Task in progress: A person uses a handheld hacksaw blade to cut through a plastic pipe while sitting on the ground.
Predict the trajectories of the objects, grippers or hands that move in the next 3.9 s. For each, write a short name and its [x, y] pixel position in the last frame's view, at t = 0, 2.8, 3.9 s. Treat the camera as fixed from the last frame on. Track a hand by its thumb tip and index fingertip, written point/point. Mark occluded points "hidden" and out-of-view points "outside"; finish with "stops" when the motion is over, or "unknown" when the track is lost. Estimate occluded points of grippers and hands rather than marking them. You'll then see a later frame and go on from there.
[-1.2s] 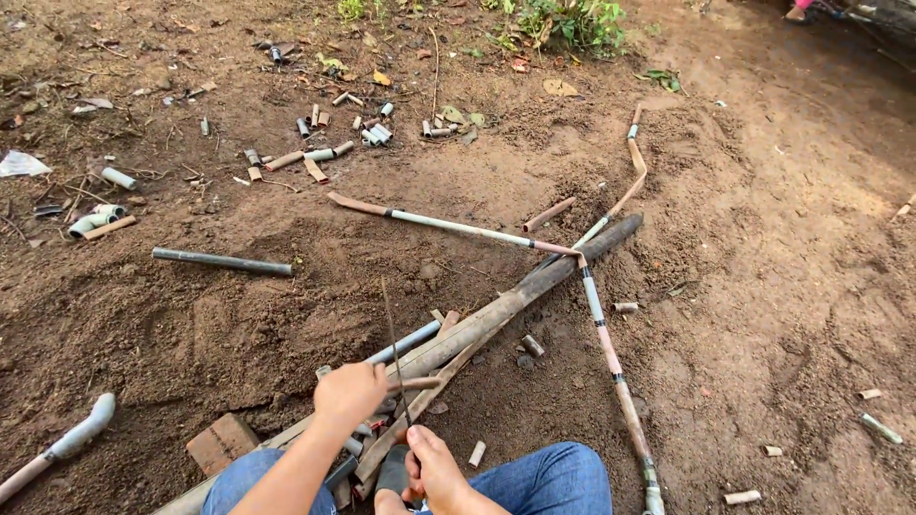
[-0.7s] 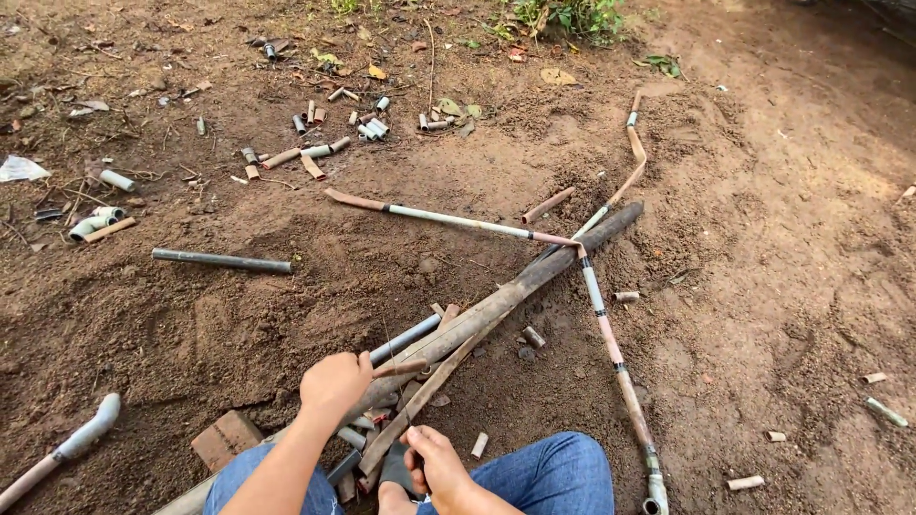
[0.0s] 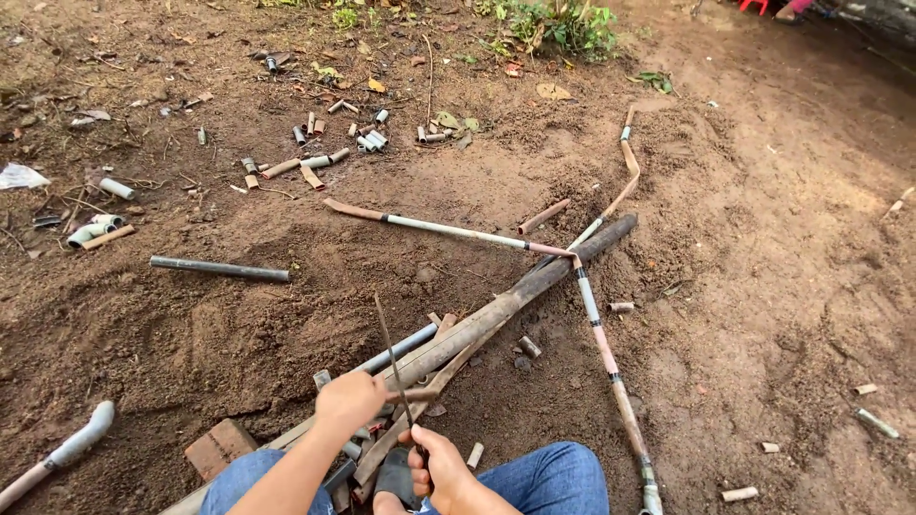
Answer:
hacksaw blade: [394, 368] [353, 383] [559, 289]
short flattened tan plastic pipe: [401, 396] [215, 422] [518, 341]
left hand: [375, 378]/[365, 408] [233, 461]/[219, 444] [408, 509]/[394, 501]
right hand: [421, 429]/[407, 439] [353, 457]/[347, 453] [542, 390]/[541, 383]

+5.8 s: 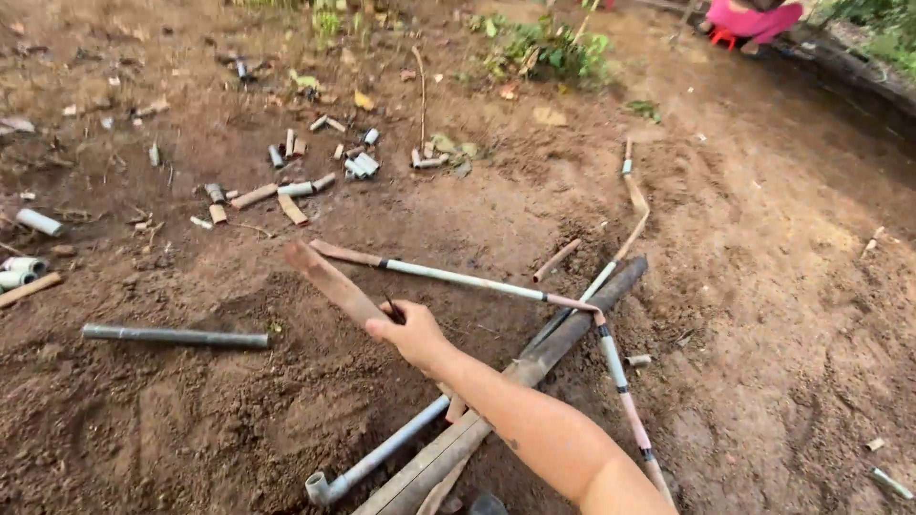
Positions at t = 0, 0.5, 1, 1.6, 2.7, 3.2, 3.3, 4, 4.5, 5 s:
hacksaw blade: [392, 306] [330, 333] [335, 457] [376, 418] [340, 350] [368, 354] [372, 347] [385, 373] [320, 370] [314, 240]
short flattened tan plastic pipe: [338, 288] [274, 325] [282, 446] [333, 406] [292, 395] [316, 390] [320, 386] [341, 402] [245, 440] [295, 381]
right hand: [365, 328]/[375, 324] [304, 358]/[316, 355] [317, 481]/[319, 477] [355, 448]/[364, 449] [319, 431]/[322, 437] [340, 421]/[334, 431] [345, 419]/[338, 429] [354, 432]/[374, 434] [298, 429]/[304, 400] [324, 363]/[328, 341]

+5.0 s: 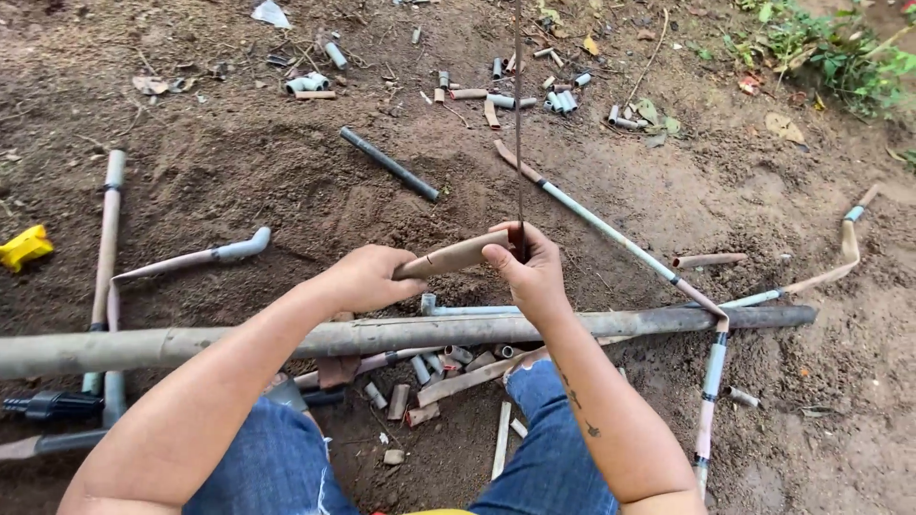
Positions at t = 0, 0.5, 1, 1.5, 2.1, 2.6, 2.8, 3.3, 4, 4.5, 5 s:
hacksaw blade: [520, 136] [551, 157] [422, 241] [423, 255] [422, 250] [408, 256] [407, 272] [429, 272] [408, 259] [405, 274] [377, 256]
short flattened tan plastic pipe: [455, 256] [431, 237] [411, 230] [435, 251] [441, 285] [413, 231] [397, 223] [434, 240] [406, 215] [413, 227] [383, 219]
left hand: [418, 292]/[413, 287] [405, 257]/[401, 239] [371, 237]/[365, 230] [401, 267]/[389, 253] [402, 284]/[386, 287] [374, 244]/[369, 247] [366, 235]/[355, 244] [389, 250]/[387, 251] [375, 224]/[364, 238] [378, 252]/[373, 252] [364, 243]/[345, 253]
right hand: [486, 249]/[494, 233] [513, 264]/[499, 262] [439, 357]/[424, 344] [448, 352]/[425, 341] [449, 342]/[444, 313] [438, 348]/[431, 318] [437, 359]/[430, 331] [447, 335]/[443, 307] [442, 354]/[438, 321] [435, 351]/[429, 322] [433, 366]/[423, 334]

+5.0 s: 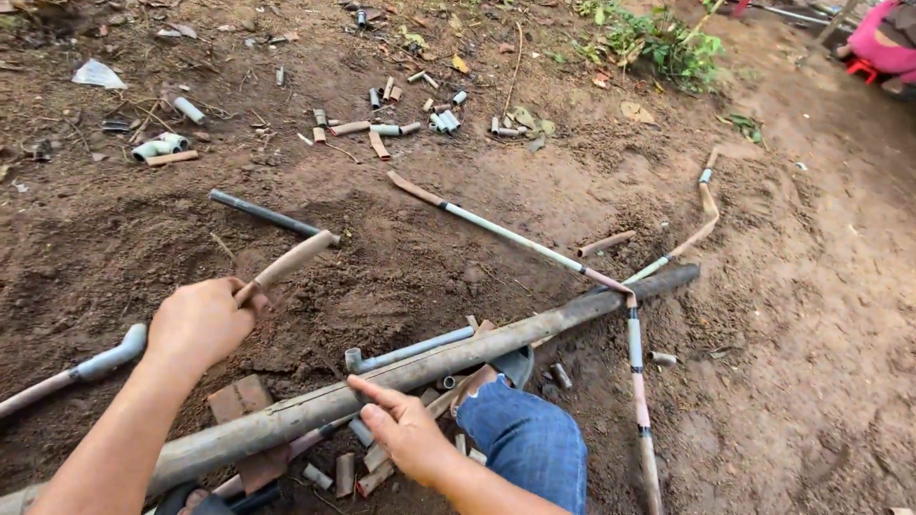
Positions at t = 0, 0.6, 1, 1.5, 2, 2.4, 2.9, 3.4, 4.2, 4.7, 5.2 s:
hacksaw blade: [279, 312] [310, 300] [316, 302] [338, 284] [291, 274] [286, 265] [295, 269] [293, 280] [306, 274] [297, 291] [300, 282]
short flattened tan plastic pipe: [279, 267] [282, 241] [284, 241] [291, 265] [307, 262] [303, 256] [311, 262] [297, 257] [325, 271] [288, 254] [306, 264]
left hand: [261, 299]/[241, 314] [249, 280]/[247, 277] [254, 273]/[249, 271] [278, 296]/[244, 290] [272, 305]/[261, 281] [264, 297]/[256, 281] [273, 300]/[263, 285] [265, 298]/[252, 287] [287, 307]/[280, 291] [250, 294]/[235, 296] [265, 305]/[257, 303]
right hand: [366, 415]/[349, 382] [385, 401]/[376, 358] [389, 398]/[378, 358] [394, 386]/[379, 359] [361, 369]/[347, 322] [359, 372]/[343, 325] [359, 370]/[343, 322] [362, 384]/[344, 337] [369, 375]/[353, 328] [367, 395]/[353, 347] [371, 391]/[357, 345]

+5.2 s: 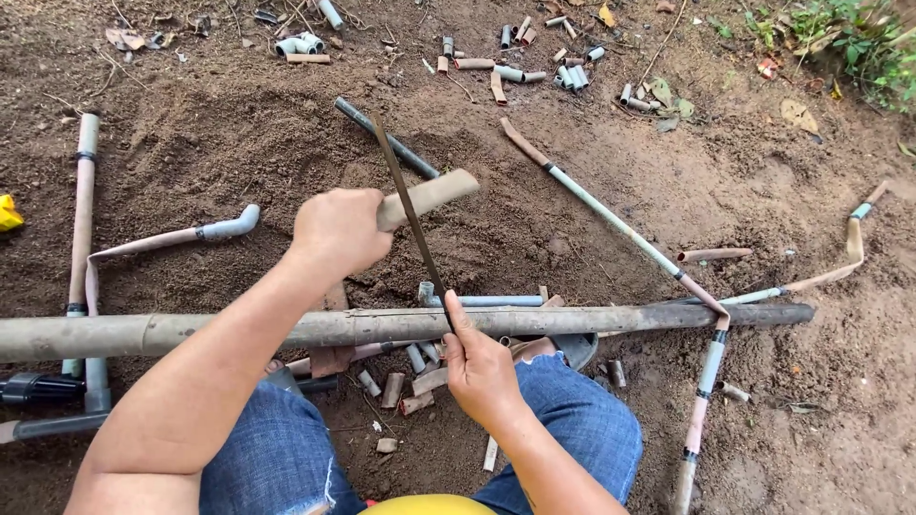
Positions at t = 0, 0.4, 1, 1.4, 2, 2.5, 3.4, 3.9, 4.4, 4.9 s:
hacksaw blade: [411, 217] [404, 227] [410, 223] [404, 224] [418, 247] [403, 232] [399, 227] [402, 224] [391, 216] [407, 210]
short flattened tan plastic pipe: [418, 200] [399, 186] [414, 196] [412, 209] [408, 213] [393, 187] [389, 178] [390, 178] [373, 157] [422, 210]
left hand: [372, 230]/[364, 227] [360, 220]/[346, 215] [374, 227]/[364, 221] [379, 241]/[361, 233] [392, 235]/[357, 247] [364, 222]/[347, 219] [370, 208]/[343, 217] [370, 206]/[349, 213] [336, 193]/[321, 194] [376, 233]/[363, 236]

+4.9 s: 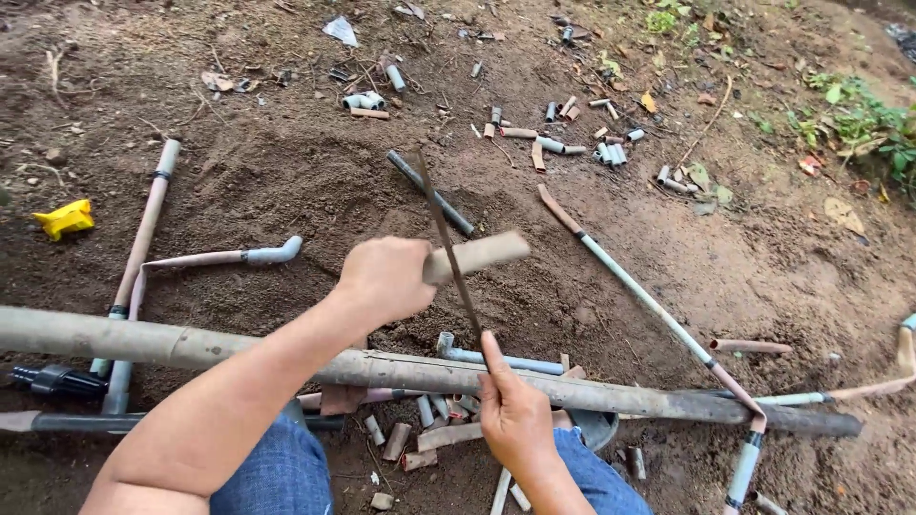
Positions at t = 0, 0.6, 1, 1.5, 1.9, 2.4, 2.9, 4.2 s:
short flattened tan plastic pipe: [467, 259] [447, 232] [449, 231] [479, 282] [459, 250] [466, 251] [455, 241] [447, 226]
left hand: [422, 275]/[409, 277] [409, 257]/[392, 249] [403, 258]/[393, 250] [448, 302]/[424, 295] [438, 276]/[412, 279] [448, 273]/[423, 278] [435, 269]/[415, 273] [427, 251]/[403, 256]

